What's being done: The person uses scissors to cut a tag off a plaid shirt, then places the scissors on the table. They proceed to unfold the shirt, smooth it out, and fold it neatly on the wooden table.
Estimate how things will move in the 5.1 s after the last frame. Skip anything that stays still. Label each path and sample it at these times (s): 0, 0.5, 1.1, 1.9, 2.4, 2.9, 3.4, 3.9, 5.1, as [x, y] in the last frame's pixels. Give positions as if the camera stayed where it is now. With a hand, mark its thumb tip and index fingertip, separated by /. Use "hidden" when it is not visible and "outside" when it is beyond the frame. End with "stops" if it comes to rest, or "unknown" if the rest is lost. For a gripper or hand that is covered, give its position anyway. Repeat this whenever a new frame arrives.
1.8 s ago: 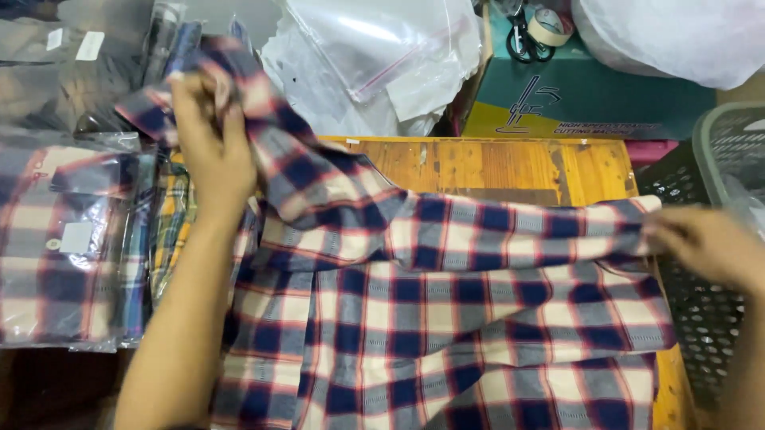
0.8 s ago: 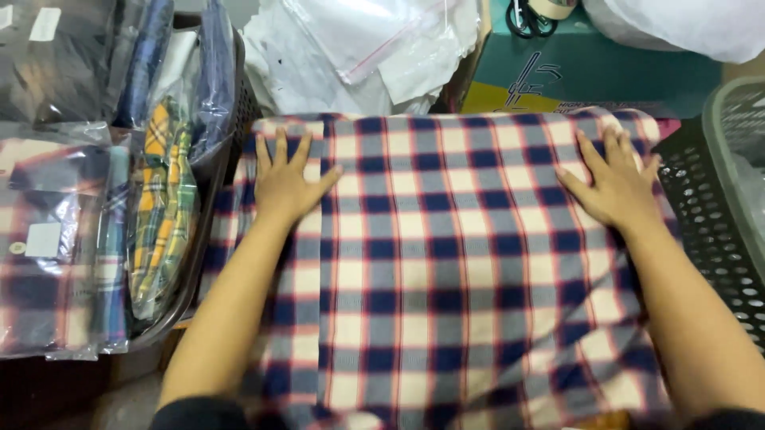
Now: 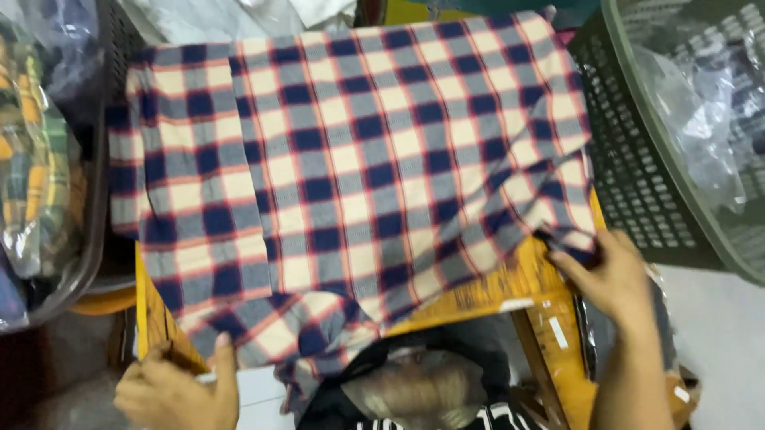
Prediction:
navy and cream plaid shirt: [359, 179] [365, 218] [380, 224] [389, 236] [381, 230] [371, 228] [380, 226] [381, 228] [374, 244]
left hand: [222, 334]/[161, 346] [100, 359]/[100, 361] [157, 400]/[130, 378] [167, 407]/[154, 408] [140, 404]/[125, 403] [156, 417]/[136, 406] [171, 412]/[149, 402] outside [88, 309]/[67, 330]
right hand: [556, 252]/[574, 237] [697, 267]/[705, 259] [653, 268]/[651, 263] [674, 283]/[643, 274] [638, 311]/[652, 278] [655, 303]/[657, 294] [597, 299]/[578, 309] [588, 297]/[576, 299] [646, 323]/[633, 293]

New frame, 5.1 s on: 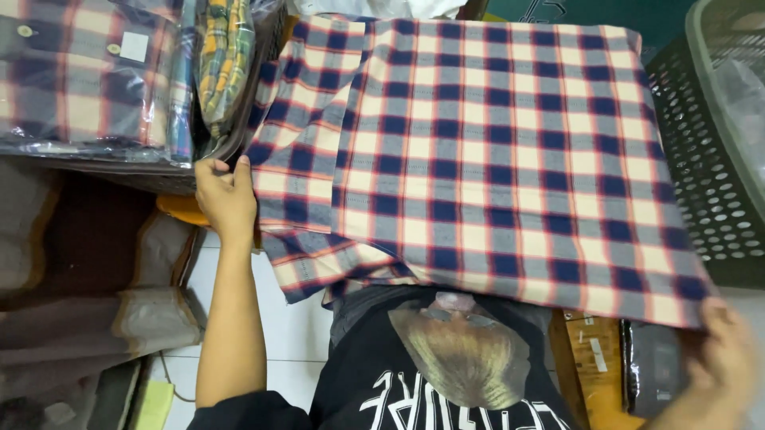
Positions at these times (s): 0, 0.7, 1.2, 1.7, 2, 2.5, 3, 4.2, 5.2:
navy and cream plaid shirt: [460, 161] [456, 145] [460, 153] [461, 115] [465, 90] [465, 83] [458, 83] [466, 112] [455, 149]
left hand: [243, 160]/[226, 171] [289, 265]/[288, 268] [274, 269]/[288, 262] [300, 159]/[272, 101] [322, 88]/[291, 56] [362, 220]/[334, 192] [265, 1]/[299, 6] [254, 184]/[247, 190] [371, 265]/[360, 209]
right hand: [704, 295]/[693, 274] [677, 295]/[669, 289] [734, 290]/[757, 269] outside [713, 59]/[705, 54] [585, 133]/[597, 101] [574, 134]/[591, 104] unknown

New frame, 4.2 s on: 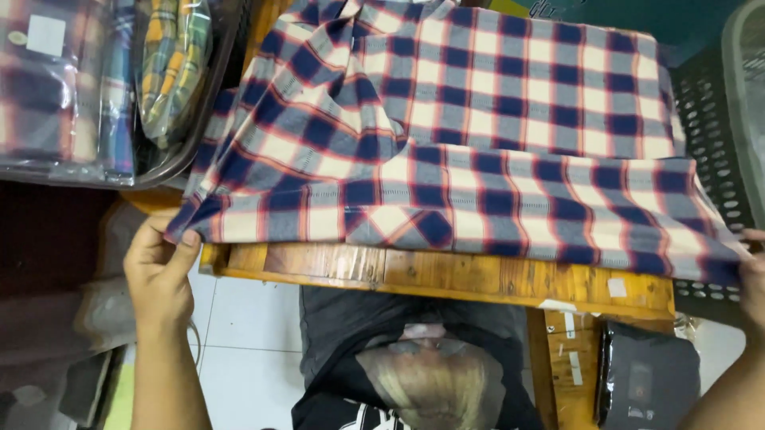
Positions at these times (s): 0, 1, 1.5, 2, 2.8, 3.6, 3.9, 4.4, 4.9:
navy and cream plaid shirt: [454, 143] [439, 186] [444, 189] [444, 189] [465, 196] [436, 195] [433, 193] [422, 186] [417, 179]
left hand: [195, 228]/[187, 234] [332, 328]/[323, 261] [249, 286]/[218, 245] [250, 288]/[217, 244] [197, 295]/[182, 301] [191, 293]/[183, 291] [183, 287]/[181, 306] [186, 299]/[185, 309] [194, 291]/[192, 303]

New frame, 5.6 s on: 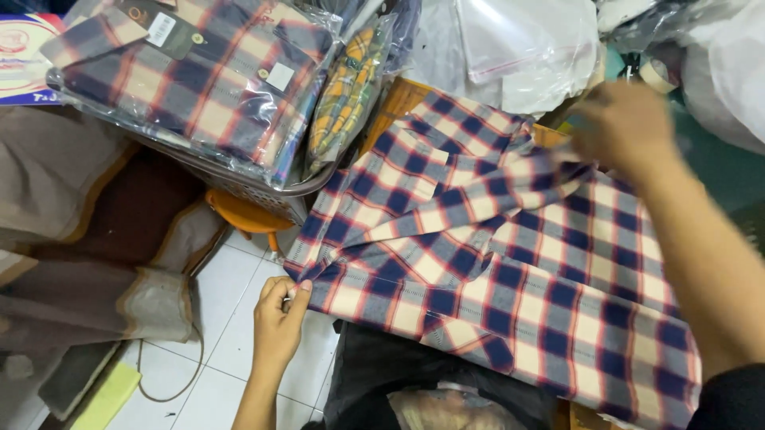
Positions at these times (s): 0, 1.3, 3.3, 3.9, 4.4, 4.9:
navy and cream plaid shirt: [508, 257] [509, 261] [502, 250] [499, 249] [499, 244] [508, 256]
left hand: [306, 286]/[299, 303] [305, 289]/[299, 300] [312, 283]/[299, 283] [310, 291]/[288, 279] [301, 277]/[296, 283] [303, 277]/[287, 281]
right hand: [562, 132]/[570, 117] [432, 185]/[435, 183] [761, 340]/[738, 343] [749, 420]/[723, 367] outside outside

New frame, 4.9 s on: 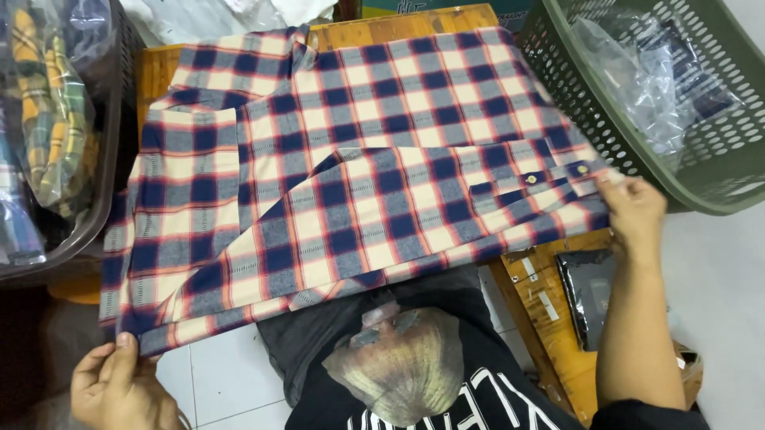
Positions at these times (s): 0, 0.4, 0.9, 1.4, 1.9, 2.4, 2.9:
navy and cream plaid shirt: [359, 173] [358, 167] [366, 166] [378, 163] [378, 163] [399, 176] [385, 159]
left hand: [128, 333]/[111, 349] [140, 333]/[94, 348] [274, 252]/[258, 218] [179, 284]/[161, 252] [215, 160]/[184, 155] [223, 79]/[179, 55] [163, 43]/[151, 29]
right hand: [598, 177]/[606, 186] [596, 180]/[622, 175] [490, 181]/[498, 147] [492, 178]/[501, 143] [519, 98]/[522, 77] [496, 44]/[486, 17] [519, 39]/[526, 30]

